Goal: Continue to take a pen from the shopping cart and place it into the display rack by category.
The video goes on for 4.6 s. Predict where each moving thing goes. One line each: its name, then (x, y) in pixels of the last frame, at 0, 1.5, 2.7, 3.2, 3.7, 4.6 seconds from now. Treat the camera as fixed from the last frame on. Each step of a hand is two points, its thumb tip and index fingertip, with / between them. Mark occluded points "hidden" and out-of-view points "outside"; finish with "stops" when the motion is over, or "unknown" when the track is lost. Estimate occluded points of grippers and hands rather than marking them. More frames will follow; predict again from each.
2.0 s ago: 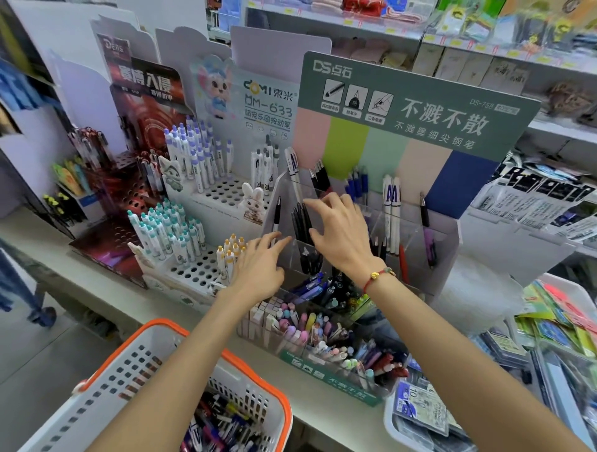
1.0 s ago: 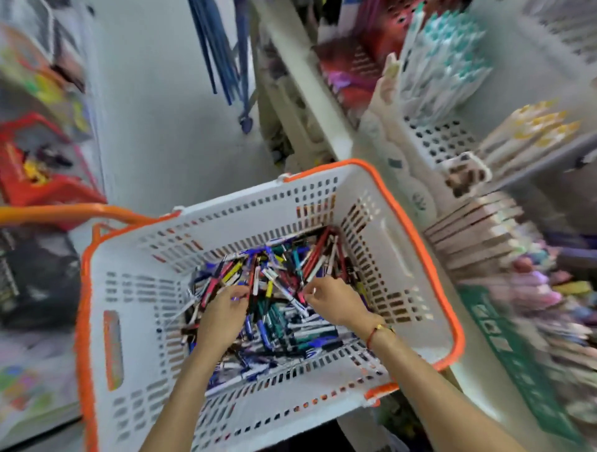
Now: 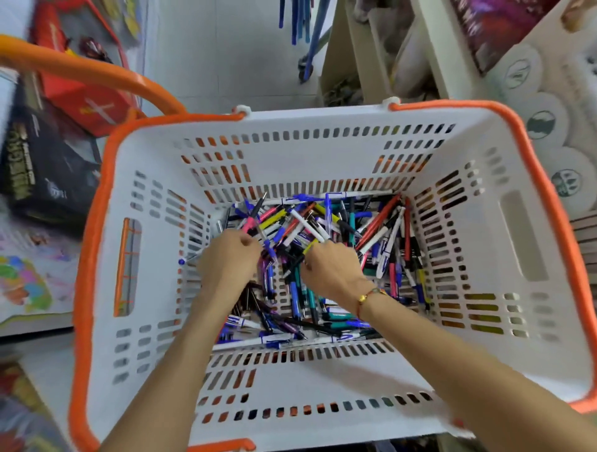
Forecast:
pink pen with black grip: hidden (290, 225) (339, 247) (331, 239) (337, 234) (301, 217)
pink pen with black grip: hidden hidden (317, 279) (312, 262) (302, 258) (287, 253)
white pen with blue markings: hidden (300, 230) (336, 267) (323, 269) (336, 254) (295, 245)
white pen with blue markings: hidden (304, 238) (338, 289) (331, 277) (326, 270) (302, 253)
left hand: (248, 236)/(258, 246) (306, 253)/(302, 260) (359, 267)/(375, 282) (349, 272)/(344, 276) (353, 247)/(352, 260) (300, 228)/(309, 227)
right hand: (305, 254)/(318, 267) (339, 218)/(317, 206) (338, 222)/(322, 212) (332, 219)/(316, 235) (337, 210)/(335, 228) (319, 235)/(320, 227)

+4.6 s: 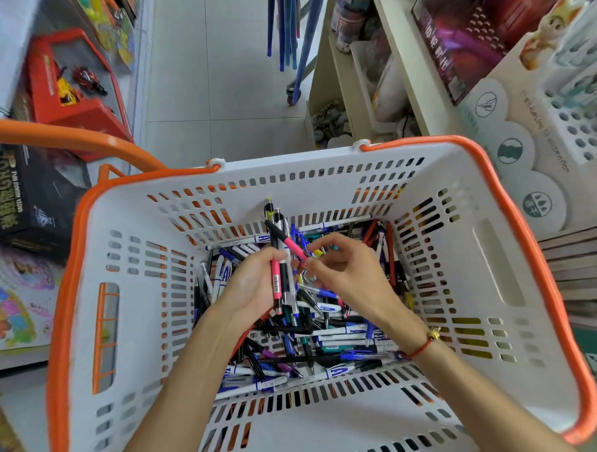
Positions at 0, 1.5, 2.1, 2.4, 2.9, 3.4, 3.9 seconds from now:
yellow pen with black grip: (270, 212) (302, 251) (310, 242) (312, 243) hidden hidden hidden
white pen with black grip: hidden (297, 288) (285, 278) (279, 274) (270, 266) (277, 274) (282, 312)
pink pen with black grip: (289, 243) (279, 293) (275, 298) (272, 298) (261, 281) (265, 288) (272, 307)
pink pen with black grip: (276, 278) (271, 297) (267, 303) (260, 307) (255, 283) (258, 293) (264, 316)
white pen with blue markings: (285, 270) (303, 283) (309, 269) (334, 242) (317, 242) (295, 265) (298, 314)
white pen with blue markings: (291, 278) (310, 294) (292, 308) (293, 302) (285, 271) (287, 269) (284, 323)
left hand: (288, 253)/(298, 251) (313, 282)/(326, 269) (314, 280)/(323, 271) (317, 283)/(322, 275) (291, 252)/(295, 251) (296, 256)/(299, 263) (311, 298)/(321, 292)
right hand: (306, 260)/(308, 252) (315, 250)/(326, 268) (317, 239)/(332, 262) (342, 220)/(338, 238) (323, 251)/(331, 252) (289, 294)/(302, 296) (293, 258)/(312, 266)

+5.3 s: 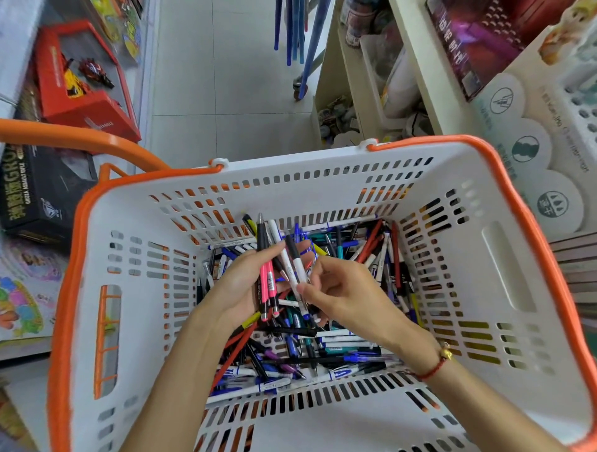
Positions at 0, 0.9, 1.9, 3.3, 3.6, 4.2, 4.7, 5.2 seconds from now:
yellow pen with black grip: (254, 231) (356, 241) (295, 271) hidden hidden hidden hidden hidden
white pen with black grip: (298, 265) hidden (292, 297) hidden hidden hidden hidden hidden
pink pen with black grip: (271, 278) hidden (271, 292) outside outside outside outside outside
pink pen with black grip: (263, 280) hidden (266, 295) outside outside outside outside outside
white pen with blue markings: (287, 266) (306, 279) (282, 288) outside outside outside outside hidden
white pen with blue markings: hidden (315, 284) hidden outside outside outside outside hidden
left hand: (287, 243)/(305, 244) (331, 297)/(329, 301) (293, 263)/(304, 248) outside unknown
right hand: (297, 285)/(318, 296) (366, 219)/(345, 240) (301, 290)/(309, 288) outside outside unknown

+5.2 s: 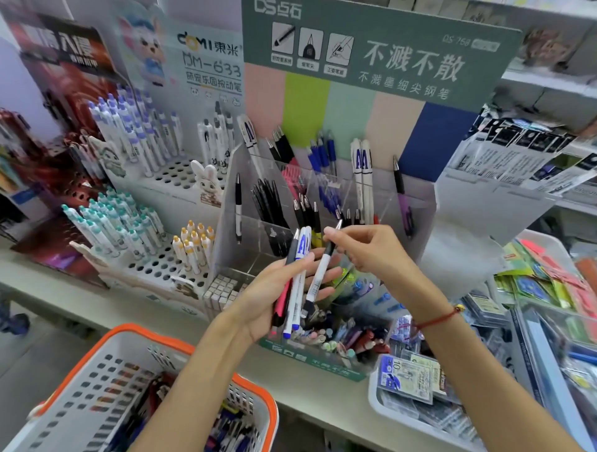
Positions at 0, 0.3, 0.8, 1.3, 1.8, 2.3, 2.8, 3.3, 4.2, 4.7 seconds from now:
white pen with black grip: (322, 266) (384, 209) (371, 220) (358, 231) stops
pink pen with black grip: (284, 289) (283, 291) (295, 290) (316, 297) (325, 290) (337, 195) (303, 169) (289, 160) stops
pink pen with black grip: (279, 303) (279, 306) (290, 306) (311, 311) (320, 281) (291, 256) (272, 255) (275, 254) (254, 246) (254, 243)
white pen with blue markings: (295, 280) (293, 280) (303, 278) (319, 306) (330, 258) (289, 233) (272, 230) (280, 230) (264, 140) (247, 141)
white pen with blue markings: (302, 278) (298, 280) (312, 278) (324, 272) (336, 267) (300, 246) (284, 248) (287, 243) (262, 238) (262, 229)
left hand: (318, 254)/(331, 251) (312, 252)/(322, 255) (319, 259)/(330, 255) (348, 267)/(347, 271) (347, 263)/(355, 256) (299, 232)/(307, 223) (280, 232)/(290, 226) (287, 225)/(295, 218) (261, 222)/(273, 211) (261, 218)/(274, 207)
right hand: (327, 227)/(322, 239) (397, 181)/(392, 194) (325, 216)/(352, 227) (315, 242)/(344, 262) (325, 241)/(343, 265) (363, 166)/(355, 177) (305, 126)/(310, 129) (257, 187)/(283, 177) (260, 108)/(262, 118) (245, 188)/(261, 201)

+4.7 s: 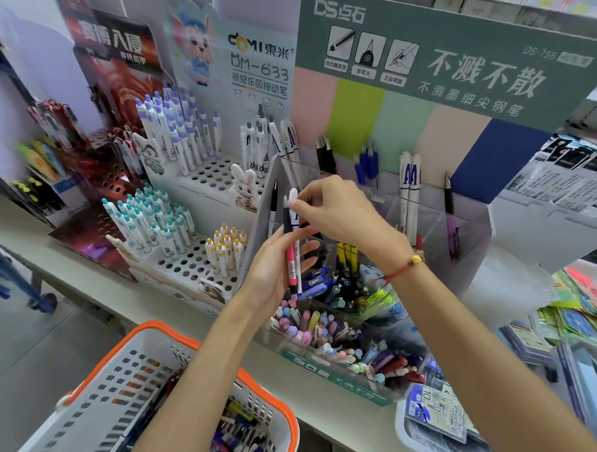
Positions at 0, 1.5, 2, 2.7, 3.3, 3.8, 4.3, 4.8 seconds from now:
pink pen with black grip: (290, 253) (377, 138) (340, 175) (327, 185) hidden hidden hidden hidden
white pen with blue markings: (296, 238) (292, 145) (292, 145) (292, 145) hidden hidden hidden hidden
left hand: (300, 229)/(314, 219) (305, 201)/(306, 160) (302, 213)/(311, 156) (190, 333)/(197, 324) outside outside outside outside
right hand: (287, 197)/(300, 211) (410, 92)/(405, 91) (331, 141)/(343, 141) (231, 332)/(228, 328) outside outside/(137, 446) outside/(140, 427) outside

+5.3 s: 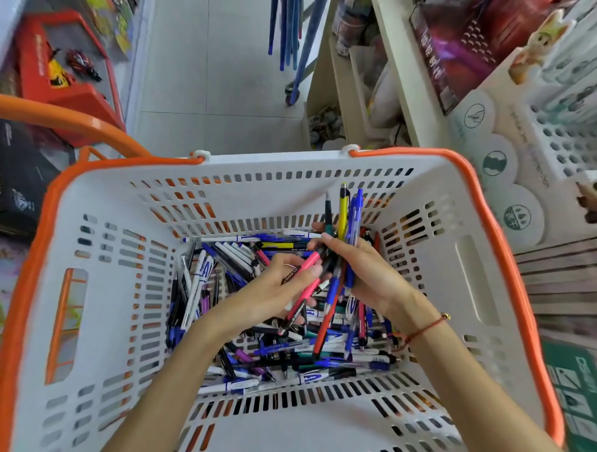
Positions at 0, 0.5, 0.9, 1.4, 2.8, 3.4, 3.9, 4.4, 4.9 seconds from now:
pair of pink pens with black grips: (306, 281) (285, 271) (261, 236) (255, 231) (284, 260) (284, 268) (262, 260) (273, 257) (238, 234)
teal pen with black grip: (328, 224) (333, 237) (321, 252) (291, 262) (287, 309) (255, 324) (231, 319) (276, 296) hidden
yellow pen with black grip: (342, 219) (342, 228) (326, 235) (305, 245) (311, 318) (287, 279) (260, 273) (270, 282) (243, 270)
red-orange pen: (326, 322) (333, 335) (374, 351) (359, 356) (369, 345) (314, 303) (299, 270) (294, 292) (257, 261)
bunch of blue pens: (352, 238) (356, 252) (357, 262) (332, 271) (328, 257) (361, 257) (363, 240) (344, 254) (332, 267)
left hand: (316, 265)/(314, 266) (293, 268)/(304, 275) (271, 238)/(277, 260) (274, 226)/(288, 238) (305, 258)/(306, 270) (322, 283)/(311, 298) (299, 284)/(293, 294) (310, 260)/(321, 281) (265, 236)/(274, 243)
right hand: (320, 235)/(306, 241) (326, 239)/(309, 238) (319, 252)/(295, 254) (298, 262)/(284, 275) (296, 289)/(313, 285) (361, 229)/(354, 239) (347, 220)/(331, 234) (317, 239)/(307, 245) (316, 266)/(306, 274)

